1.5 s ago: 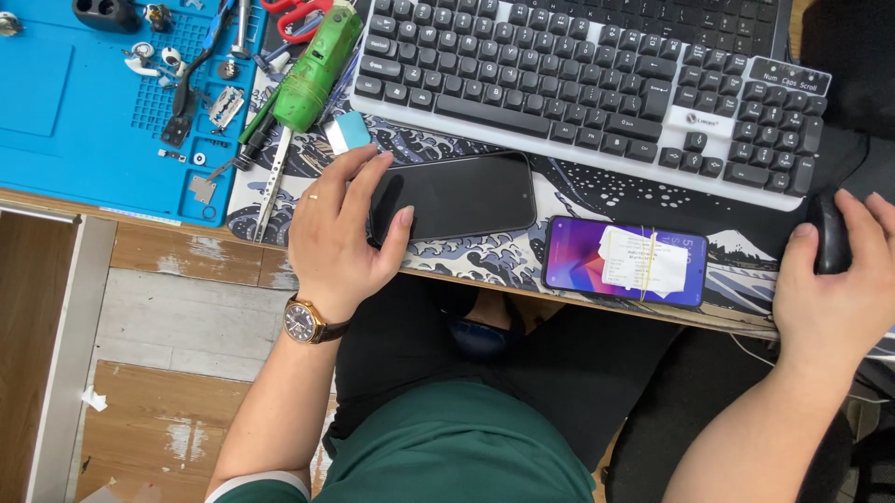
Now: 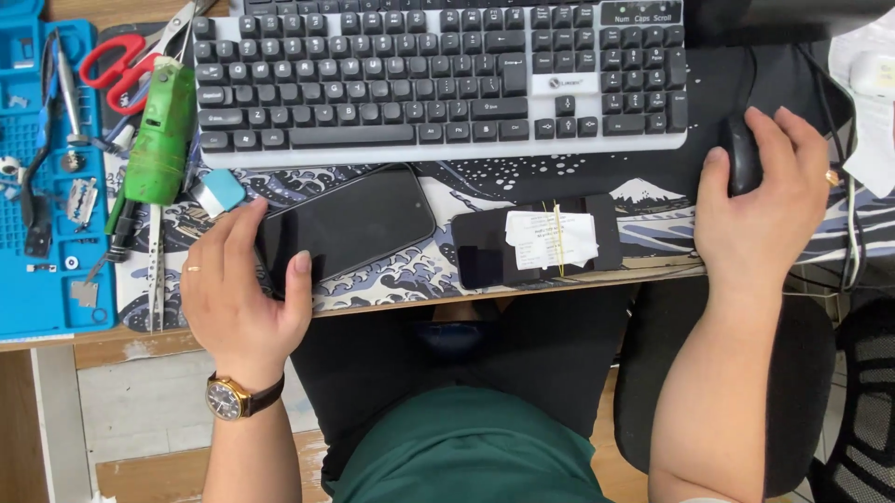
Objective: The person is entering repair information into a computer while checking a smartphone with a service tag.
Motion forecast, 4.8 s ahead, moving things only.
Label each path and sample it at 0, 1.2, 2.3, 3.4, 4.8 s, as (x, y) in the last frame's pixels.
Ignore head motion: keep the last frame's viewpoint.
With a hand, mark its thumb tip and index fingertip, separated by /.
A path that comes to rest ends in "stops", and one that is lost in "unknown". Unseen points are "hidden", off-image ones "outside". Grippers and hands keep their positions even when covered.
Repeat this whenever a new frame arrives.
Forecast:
black computer mouse: (743, 155) (734, 157) (723, 157) stops
right hand: (722, 152)/(750, 115) (719, 159)/(744, 114) (705, 156)/(725, 115) (710, 154)/(729, 115) (708, 161)/(723, 123)

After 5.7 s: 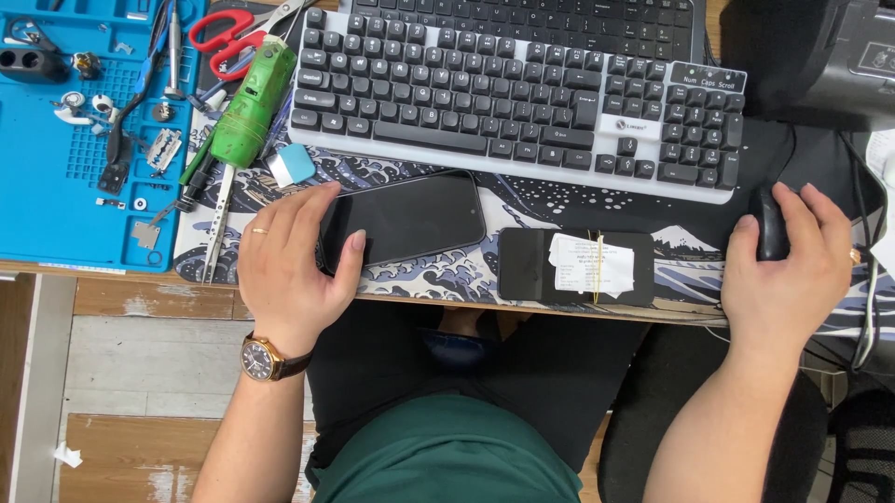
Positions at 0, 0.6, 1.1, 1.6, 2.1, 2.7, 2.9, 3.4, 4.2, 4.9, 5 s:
black smartphone without tag: (401, 221) (401, 221) (401, 221) (401, 221) (404, 221) (394, 212) (392, 205) (390, 199) (397, 207) stops
left hand: (357, 229)/(338, 189) (356, 229)/(338, 188) (357, 229)/(337, 188) (357, 230)/(338, 189) (381, 250)/(342, 188) (387, 253)/(328, 173) (380, 243)/(322, 171) (385, 239)/(325, 163) (371, 232)/(325, 171) stops

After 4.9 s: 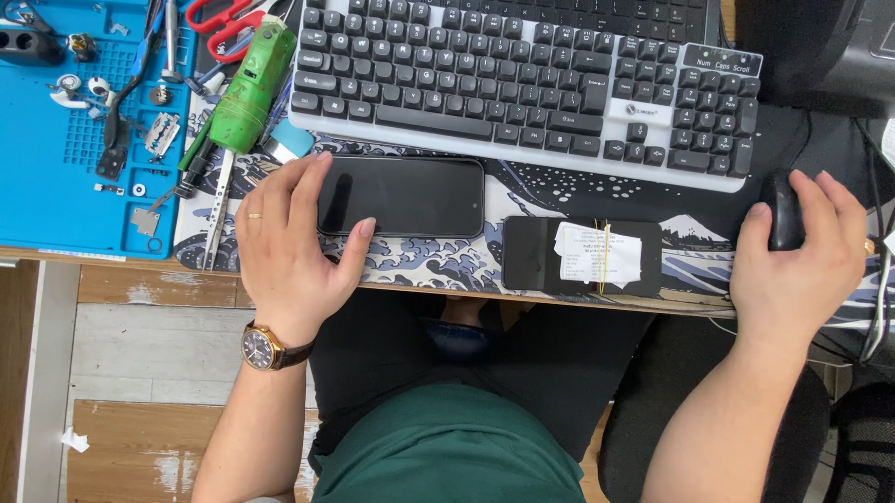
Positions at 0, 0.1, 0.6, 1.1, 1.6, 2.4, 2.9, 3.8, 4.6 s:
left hand: (367, 217)/(327, 160) (367, 217)/(327, 160) (367, 217)/(327, 160) (495, 132)/(461, 34) (509, 153)/(492, 34) (504, 164)/(489, 35) stops

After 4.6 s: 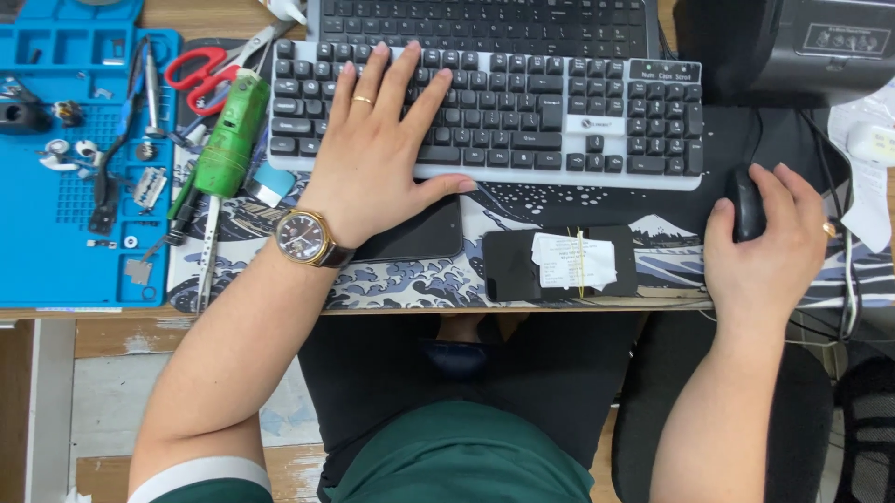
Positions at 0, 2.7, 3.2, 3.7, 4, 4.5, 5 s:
black computer mouse: (747, 204) hidden hidden (721, 216) (728, 213) (732, 213) (724, 215)
left hand: (474, 183)/(447, 71) (465, 193)/(435, 82) stops

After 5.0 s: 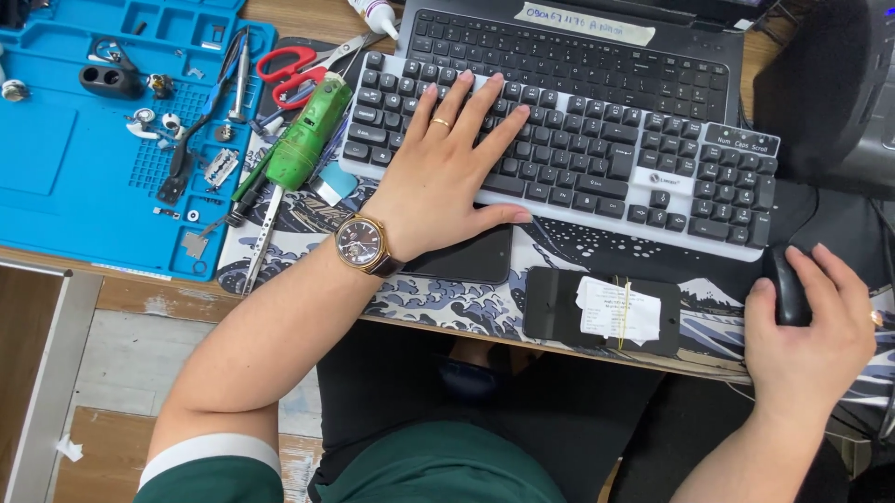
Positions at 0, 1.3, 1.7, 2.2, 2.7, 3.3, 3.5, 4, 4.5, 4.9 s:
black computer mouse: (789, 286) (801, 283) (803, 282) (806, 282) (807, 283) (819, 286) (819, 286) (821, 288) (821, 287) (809, 288)
right hand: (772, 282)/(790, 252) (782, 278)/(814, 251) (784, 278)/(816, 251) (789, 277)/(820, 251) (789, 276)/(819, 251) (801, 278)/(834, 254) (800, 280)/(835, 254) (802, 283)/(833, 257) (803, 280)/(836, 257) (792, 282)/(821, 256)

